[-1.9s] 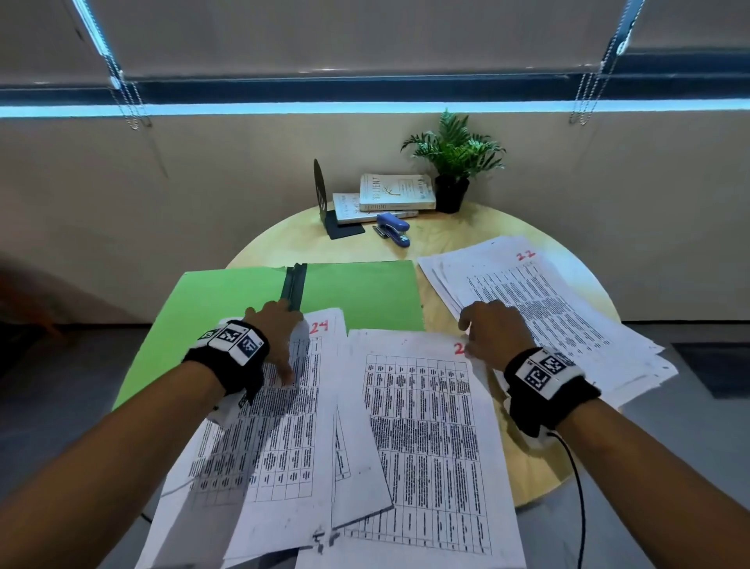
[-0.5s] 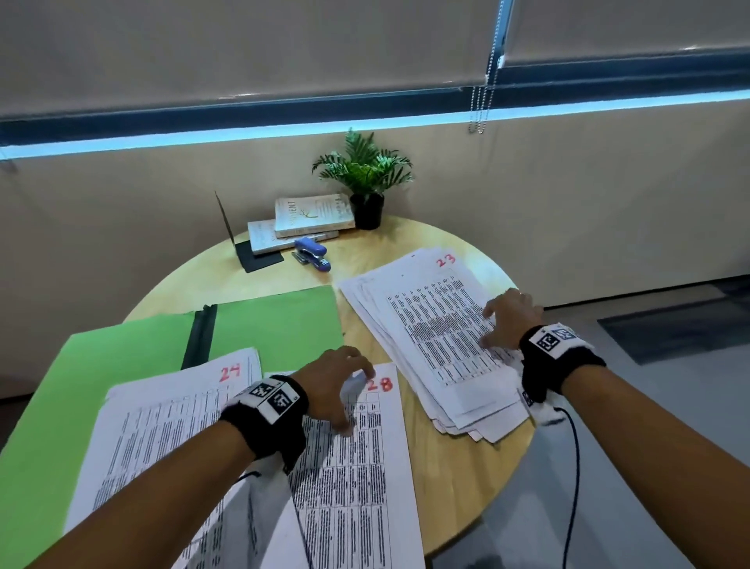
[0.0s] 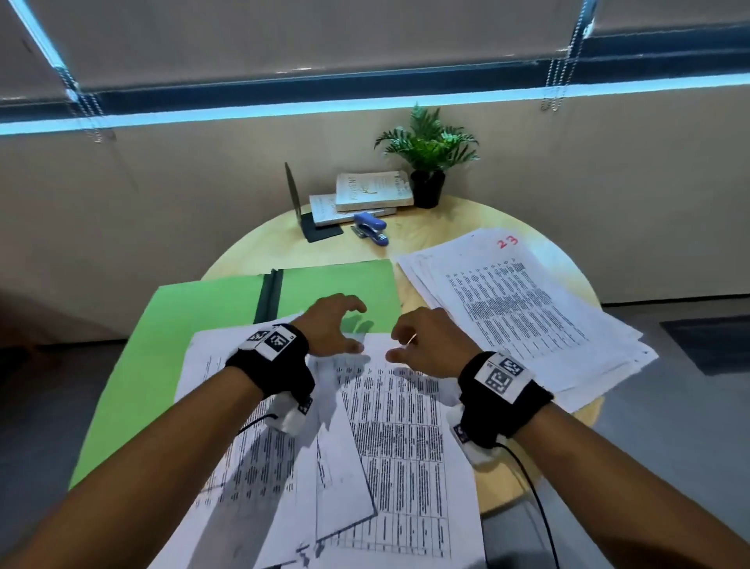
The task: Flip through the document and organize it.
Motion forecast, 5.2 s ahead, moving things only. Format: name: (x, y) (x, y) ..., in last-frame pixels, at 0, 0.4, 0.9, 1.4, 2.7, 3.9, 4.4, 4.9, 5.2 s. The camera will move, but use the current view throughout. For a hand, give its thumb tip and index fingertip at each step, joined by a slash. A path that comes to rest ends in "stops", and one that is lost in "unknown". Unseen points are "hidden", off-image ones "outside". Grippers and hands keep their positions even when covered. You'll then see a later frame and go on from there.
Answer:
printed sheet marked 24: (246, 440) (244, 448) (248, 434) (460, 324) (518, 309) stops
printed sheet marked 25: hidden hidden hidden (255, 420) (255, 437) (247, 432) (238, 415) (286, 316) (413, 303)
left hand: (360, 348)/(360, 309) (284, 388)/(281, 341) (280, 362)/(264, 317) (361, 353)/(354, 312) (242, 347)/(231, 331) (219, 351)/(196, 344) (190, 337)/(183, 337) (183, 287)/(185, 304) (318, 274)/(320, 289)
right hand: (381, 358)/(392, 343) (293, 371)/(323, 364) (310, 358)/(311, 353) (512, 272)/(501, 277) (297, 366)/(308, 340) (290, 381)/(310, 338) (284, 369)/(316, 328) (342, 320)/(348, 315) (486, 284)/(495, 297)

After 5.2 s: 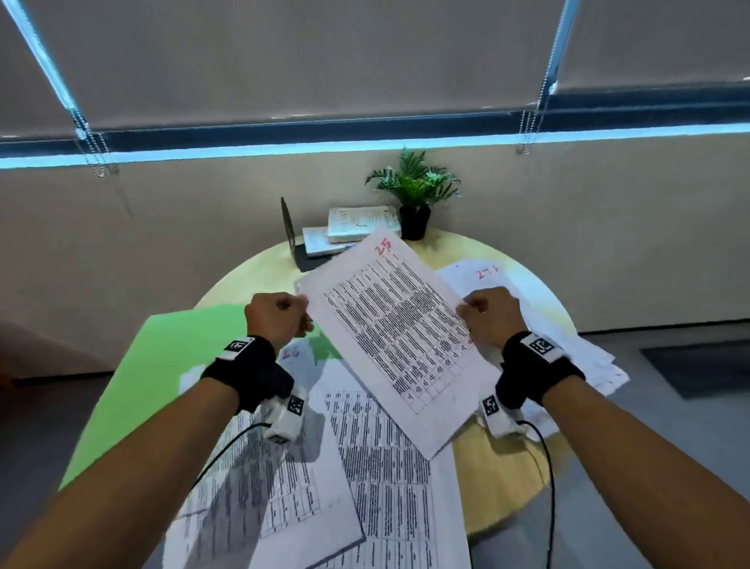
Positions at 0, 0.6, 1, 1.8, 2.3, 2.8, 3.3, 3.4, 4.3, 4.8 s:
printed sheet marked 25: (398, 328) (485, 335) stops
printed sheet marked 26: (258, 475) (258, 475) (258, 475) (256, 465) (258, 461) (257, 472) (268, 470) (271, 470) (308, 460) (335, 426)
left hand: (309, 302)/(310, 317) (379, 409)/(377, 364) (364, 381)/(364, 351) (274, 351)/(280, 352) (273, 335)/(283, 335) (315, 388)/(308, 353) (313, 368)/(306, 360) (322, 363)/(320, 352) (322, 337)/(323, 331) (320, 294)/(320, 294)
right hand: (466, 310)/(475, 322) (547, 328)/(555, 321) (428, 353)/(438, 346) (392, 444)/(392, 408) (392, 446)/(384, 398) (347, 401)/(358, 367) (340, 408)/(349, 380) (333, 383)/(341, 370) (363, 364)/(367, 377) (371, 361)/(379, 347)

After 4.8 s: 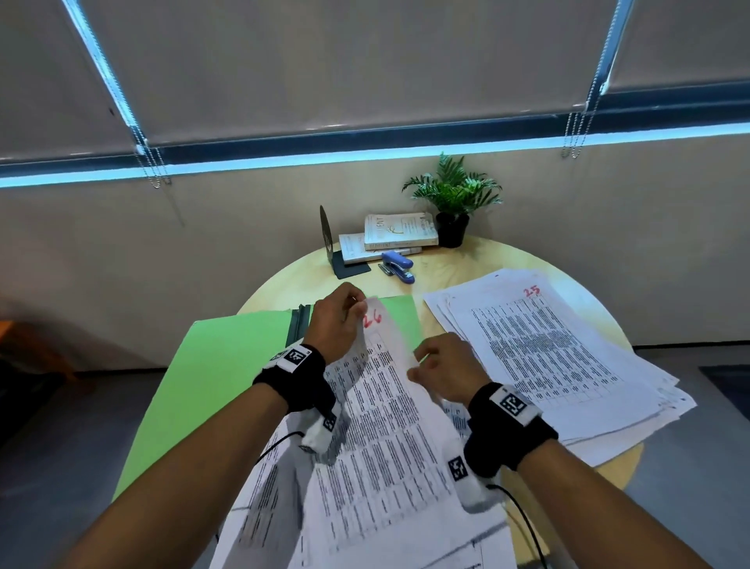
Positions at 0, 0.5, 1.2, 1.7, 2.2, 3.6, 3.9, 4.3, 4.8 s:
printed sheet marked 26: (381, 440) (540, 373) (541, 371) (541, 371) (538, 372) hidden hidden hidden hidden
printed sheet marked 27: hidden (364, 456) (364, 456) (364, 456) (354, 461) (533, 358) (544, 347) stops
printed sheet marked 28: (480, 534) (480, 534) (480, 534) (480, 534) (480, 534) (480, 534) (480, 534) (428, 473) (438, 442)
printed sheet marked 30: hidden hidden hidden hidden hidden (331, 467) (318, 460) (316, 449) (318, 423)
left hand: (363, 304)/(363, 304) (366, 443)/(378, 391) (367, 448)/(374, 392) (372, 440)/(372, 390) (328, 440)/(317, 397) (322, 439)/(294, 381) (285, 410)/(270, 379) (267, 392)/(252, 403) (272, 373)/(260, 385)
right hand: (413, 373)/(421, 359) (580, 339)/(563, 335) (559, 354)/(565, 357) (517, 351)/(537, 347) (395, 394)/(408, 376) (493, 338)/(503, 325) (464, 405)/(469, 372) (459, 380)/(472, 370) (480, 378)/(496, 375)

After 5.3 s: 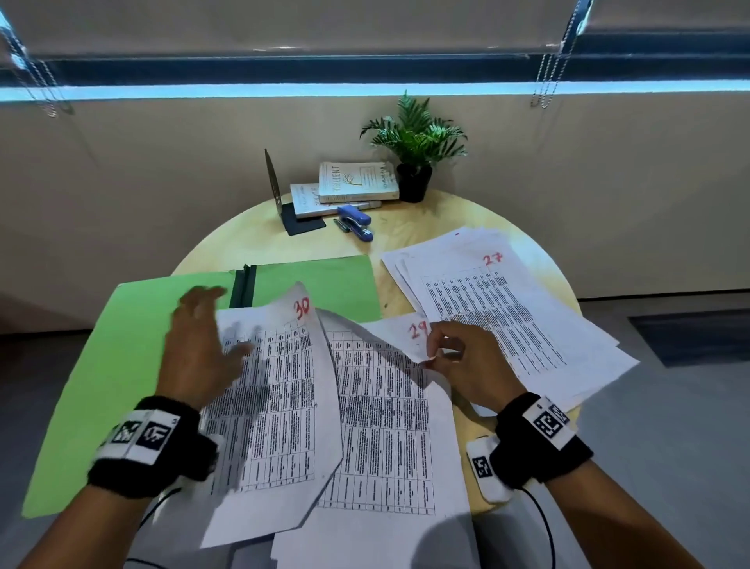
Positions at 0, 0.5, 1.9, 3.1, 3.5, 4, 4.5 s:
printed sheet marked 28: (381, 428) (395, 410) (496, 323) (491, 342) hidden hidden hidden
printed sheet marked 29: (404, 340) (449, 299) (535, 264) (494, 212) (484, 325) (502, 323) (502, 323)
printed sheet marked 30: (264, 411) (278, 389) (278, 389) (278, 389) (278, 389) (278, 389) (287, 403)
left hand: (250, 348)/(226, 298) (360, 358)/(338, 275) (425, 334)/(431, 320) (428, 345)/(431, 326) (419, 330)/(434, 326) (410, 329)/(403, 307) (281, 354)/(252, 299)
right hand: (424, 365)/(435, 359) (445, 315)/(447, 310) (569, 273)/(552, 265) (546, 235)/(544, 217) (530, 316)/(514, 310) (471, 343)/(472, 313) (472, 356)/(452, 314)

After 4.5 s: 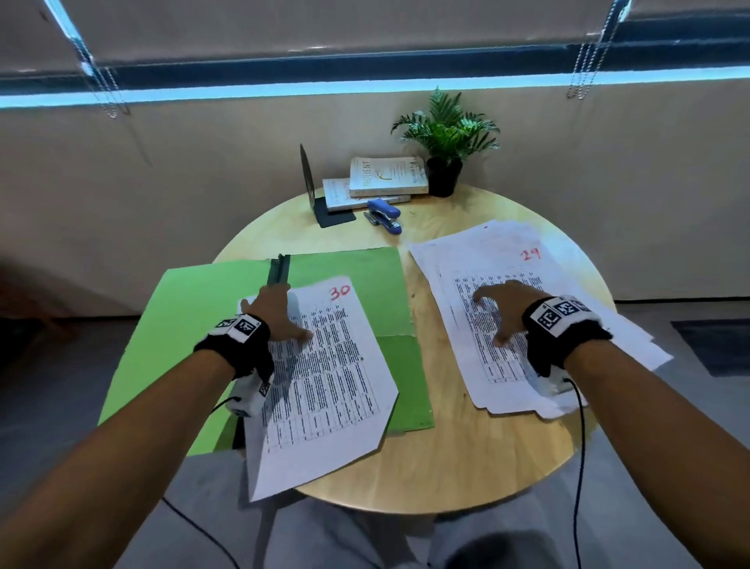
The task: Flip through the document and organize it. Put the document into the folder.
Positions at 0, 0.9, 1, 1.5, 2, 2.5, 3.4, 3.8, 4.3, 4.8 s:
printed sheet marked 30: (319, 378) (501, 258) (516, 264) (535, 287) (537, 292) (540, 296) hidden hidden hidden hidden
stack of printed pages: (521, 323) (521, 323) (521, 323) (521, 323) (521, 323) (521, 311) (533, 309) (470, 173) (342, 223) (336, 214)
left hand: (313, 337)/(286, 285) (417, 209)/(409, 210) (428, 215)/(422, 216) (453, 247)/(452, 251) (467, 256)/(462, 238) (486, 300)/(432, 270) (483, 297)/(449, 288) (395, 201)/(391, 178) (296, 224)/(277, 200) (285, 206)/(266, 186)
right hand: (499, 346)/(479, 305) (497, 293)/(495, 278) (531, 286)/(534, 283) (590, 337)/(630, 338) (579, 345)/(621, 329) (537, 299)/(579, 289) (567, 307)/(572, 289) (512, 212)/(524, 179) (418, 220)/(430, 190) (424, 191)/(444, 161)

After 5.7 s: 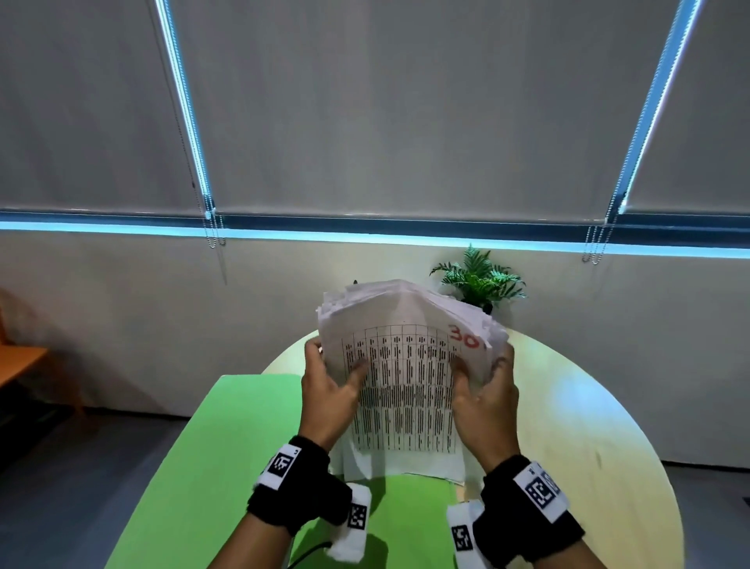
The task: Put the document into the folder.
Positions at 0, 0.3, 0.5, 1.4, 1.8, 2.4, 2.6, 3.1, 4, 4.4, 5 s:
stack of printed pages: (407, 381) (406, 365) (413, 365) (400, 347) (411, 379) (421, 410) (424, 403) (420, 407) (413, 391) (416, 403) (435, 373)
left hand: (368, 358)/(341, 341) (349, 354)/(346, 329) (358, 350)/(353, 333) (343, 374)/(337, 365) (339, 381)/(329, 367) (344, 408)/(336, 394) (341, 396)/(329, 387) (335, 402)/(330, 380) (320, 376)/(326, 358) (359, 322)/(371, 306) (372, 367)/(370, 349)
right hand: (457, 363)/(482, 335) (455, 346)/(471, 331) (464, 368)/(466, 368) (475, 378)/(505, 373) (496, 373)/(499, 366) (505, 415)/(507, 403) (507, 413)/(510, 402) (487, 410)/(501, 401) (495, 401)/(524, 377) (451, 361)/(452, 345) (472, 364)/(482, 350)

